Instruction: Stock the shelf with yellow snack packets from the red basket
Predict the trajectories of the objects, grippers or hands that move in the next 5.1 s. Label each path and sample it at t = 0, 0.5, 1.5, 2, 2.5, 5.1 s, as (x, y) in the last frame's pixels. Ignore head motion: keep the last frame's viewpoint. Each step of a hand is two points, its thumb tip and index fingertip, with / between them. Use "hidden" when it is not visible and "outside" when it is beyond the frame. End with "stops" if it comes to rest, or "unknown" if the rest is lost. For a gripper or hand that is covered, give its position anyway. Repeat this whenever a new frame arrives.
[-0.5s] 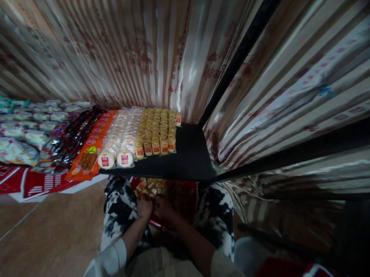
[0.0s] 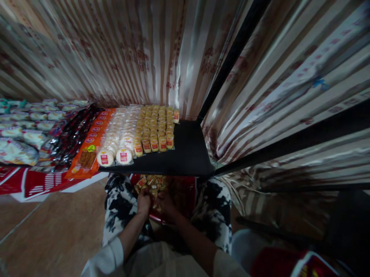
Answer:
yellow snack packet: (154, 200) (169, 191) (185, 119) (180, 115) (179, 115) (177, 119)
right hand: (156, 199)/(158, 202) (171, 190)/(171, 183) (186, 125)/(186, 121) (180, 119)/(180, 117) (179, 121)/(179, 115) (162, 188)/(160, 183)

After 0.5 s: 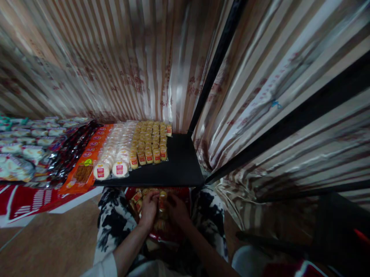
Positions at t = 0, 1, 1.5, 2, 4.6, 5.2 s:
yellow snack packet: (162, 202) (176, 132) (172, 129) (171, 129) (170, 132) (170, 132)
yellow snack packet: hidden hidden hidden hidden (153, 203) (172, 177)
left hand: (158, 196)/(159, 193) (177, 140)/(175, 138) unknown
right hand: (166, 201)/(165, 194) (177, 137)/(177, 135) (173, 133)/(172, 130) (171, 134)/(171, 129) (157, 200)/(154, 195) (173, 181)/(174, 174)

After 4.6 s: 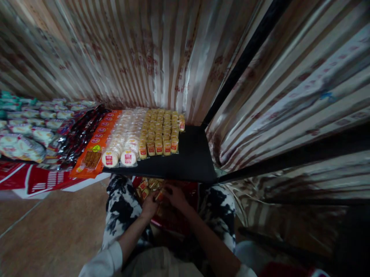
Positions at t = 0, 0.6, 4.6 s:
yellow snack packet: (160, 195) (181, 172) (181, 126)
right hand: (164, 192)/(162, 187) (185, 177)/(186, 170) (171, 198)/(170, 195)

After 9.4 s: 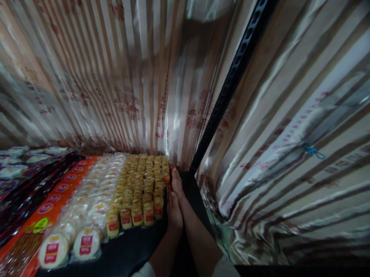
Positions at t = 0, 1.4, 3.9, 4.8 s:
left hand: (172, 193)/(170, 186) (170, 192)/(169, 183) outside outside
right hand: (174, 168)/(169, 165) (174, 171)/(171, 166) outside unknown

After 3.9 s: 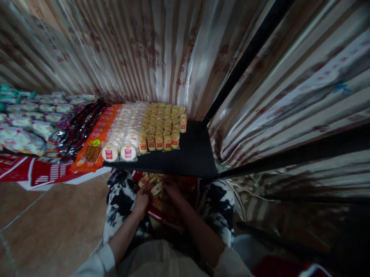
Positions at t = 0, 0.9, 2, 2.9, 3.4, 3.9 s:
yellow snack packet: (157, 189) (174, 186) (195, 144) (185, 128) stops
left hand: (152, 195)/(153, 185) (171, 183)/(173, 177) (187, 156)/(187, 155) (186, 136)/(186, 131) unknown

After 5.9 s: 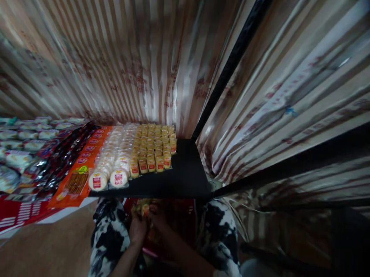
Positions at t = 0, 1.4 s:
yellow snack packet: (145, 209) (177, 151)
left hand: (143, 215)/(141, 214) (182, 164)/(182, 158)
right hand: (147, 211)/(148, 209) (181, 158)/(179, 151)

